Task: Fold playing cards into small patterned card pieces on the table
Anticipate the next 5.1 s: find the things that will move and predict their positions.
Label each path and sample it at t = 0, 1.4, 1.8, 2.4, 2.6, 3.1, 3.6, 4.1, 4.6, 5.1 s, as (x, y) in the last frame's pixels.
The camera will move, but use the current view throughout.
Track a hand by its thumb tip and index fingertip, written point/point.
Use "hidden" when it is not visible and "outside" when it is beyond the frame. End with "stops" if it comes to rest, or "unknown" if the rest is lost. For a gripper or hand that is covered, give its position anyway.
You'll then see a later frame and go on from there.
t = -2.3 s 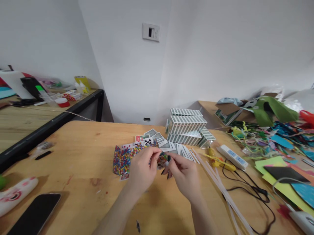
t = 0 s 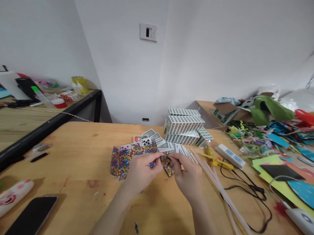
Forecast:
playing card piece with multicolored back: (161, 161) (160, 160) (159, 167) (162, 156) (162, 155) (163, 154) (165, 149) (166, 154) stops
left hand: (158, 160)/(166, 155) (154, 154)/(159, 150) (154, 160)/(163, 160) (154, 152)/(153, 152) (152, 152)/(152, 151) (155, 152)/(157, 152) (160, 153)/(160, 144) (160, 158)/(157, 141) (171, 167)/(161, 146) (168, 168)/(161, 147)
right hand: (175, 159)/(168, 158) (170, 159)/(166, 155) (166, 157)/(162, 160) (168, 156)/(166, 157) (170, 155)/(165, 157) (169, 155)/(164, 151) (173, 152)/(170, 157) (171, 154)/(166, 156) (174, 154)/(172, 157) (172, 154)/(171, 150)

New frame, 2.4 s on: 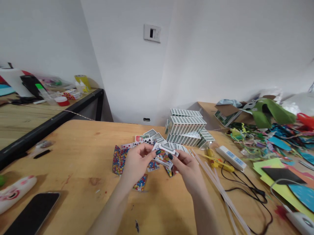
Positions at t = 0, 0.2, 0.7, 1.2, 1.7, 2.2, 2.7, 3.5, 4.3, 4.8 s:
playing card piece with multicolored back: (164, 155) (164, 154) (165, 154) (167, 149) (168, 153) (171, 155) (170, 155) (173, 156) (166, 160) (162, 166)
left hand: (156, 151)/(155, 152) (155, 151)/(155, 151) (157, 152)/(159, 152) (163, 153)/(163, 144) (162, 158)/(159, 141) (173, 166)/(163, 145) (171, 168)/(164, 147) (174, 170)/(166, 147) (157, 155)/(159, 149) (153, 162)/(158, 156)
right hand: (170, 156)/(168, 156) (172, 155)/(167, 157) (172, 155)/(166, 151) (175, 152)/(172, 157) (173, 153)/(168, 155) (177, 153)/(174, 157) (174, 154)/(173, 150) (180, 152)/(180, 150) (177, 159)/(175, 156) (170, 162)/(167, 162)

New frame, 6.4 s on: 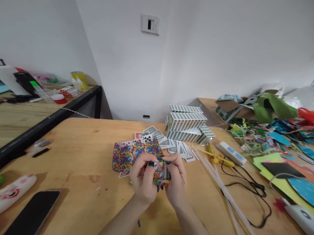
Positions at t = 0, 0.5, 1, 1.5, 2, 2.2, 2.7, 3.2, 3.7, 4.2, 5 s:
playing card piece with multicolored back: (160, 172) (158, 172) (161, 170) (167, 164) (165, 163) (165, 163) (165, 161) (165, 160) (164, 163) (154, 183) (158, 181)
left hand: (152, 165)/(158, 165) (149, 168)/(157, 169) (154, 163)/(157, 160) (163, 157)/(170, 153) (161, 155)/(167, 151) (163, 155)/(165, 159) (161, 159)/(166, 157) (159, 160)/(167, 155) (158, 163)/(166, 158) (148, 182)/(152, 178) (150, 186)/(154, 180)
right hand: (168, 164)/(164, 164) (165, 156)/(164, 171) (168, 160)/(170, 176) (174, 156)/(167, 163) (170, 155)/(160, 159) (171, 154)/(160, 161) (172, 160)/(165, 158) (172, 161)/(165, 158) (170, 160)/(164, 161) (155, 179)/(149, 181) (164, 185)/(155, 181)

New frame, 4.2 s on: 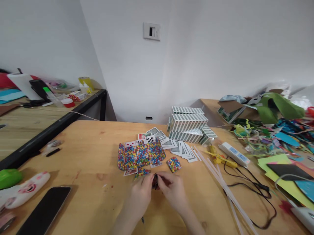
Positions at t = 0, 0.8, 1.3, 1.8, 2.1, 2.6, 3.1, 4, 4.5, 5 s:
left hand: (150, 180)/(155, 177) (153, 184)/(156, 178) (156, 183)/(160, 179) (154, 186)/(160, 177) (153, 188)/(158, 173) (155, 185)/(162, 178) (156, 186)/(161, 178) (156, 182)/(160, 178) (156, 179)/(159, 174) (151, 175)/(154, 170)
right hand: (158, 178)/(152, 179) (166, 184)/(158, 180) (165, 179)/(160, 180) (166, 180)/(161, 181) (166, 180)/(162, 180) (166, 180)/(162, 181) (166, 180)/(162, 181) (164, 178)/(164, 177) (164, 180)/(161, 176) (165, 176)/(162, 182)

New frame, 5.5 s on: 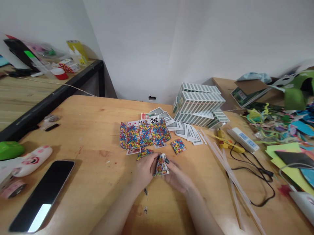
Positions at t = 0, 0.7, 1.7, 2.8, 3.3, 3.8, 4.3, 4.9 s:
playing card piece with multicolored back: (161, 164) (168, 159) (164, 161) (163, 165) (165, 164) (164, 162) (169, 158) (164, 164)
left hand: (155, 160)/(161, 155) (150, 157)/(150, 151) (162, 170)/(160, 172) (160, 173)/(164, 168) (166, 176)/(165, 172) (168, 174)/(164, 158) (159, 158)/(159, 153) (159, 170)/(162, 168)
right hand: (166, 162)/(161, 159) (177, 157)/(165, 154) (166, 158)/(163, 154) (163, 164)/(161, 157) (165, 164)/(166, 153) (163, 161)/(159, 161) (163, 166)/(167, 149) (159, 176)/(163, 156)

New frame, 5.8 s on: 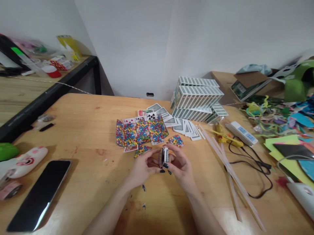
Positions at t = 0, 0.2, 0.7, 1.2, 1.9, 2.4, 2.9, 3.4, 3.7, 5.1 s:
playing card piece with multicolored back: (164, 157) (164, 157) (161, 155) (157, 153) (158, 154) (157, 153) (162, 158) (161, 161) (158, 162) (160, 163)
left hand: (163, 172)/(162, 150) (162, 168)/(161, 149) (156, 163)/(157, 147) (152, 159)/(154, 145) (154, 159)/(155, 146) (152, 159)/(156, 146) (155, 164)/(161, 150) (157, 159)/(158, 153) (156, 158)/(156, 163) (155, 158)/(153, 172)
right hand: (166, 164)/(168, 146) (164, 166)/(167, 145) (167, 155)/(167, 149) (164, 157)/(162, 154) (166, 155)/(162, 156) (162, 158)/(160, 154) (165, 156)/(163, 154) (166, 156)/(163, 158) (161, 161)/(160, 165) (166, 159)/(164, 166)

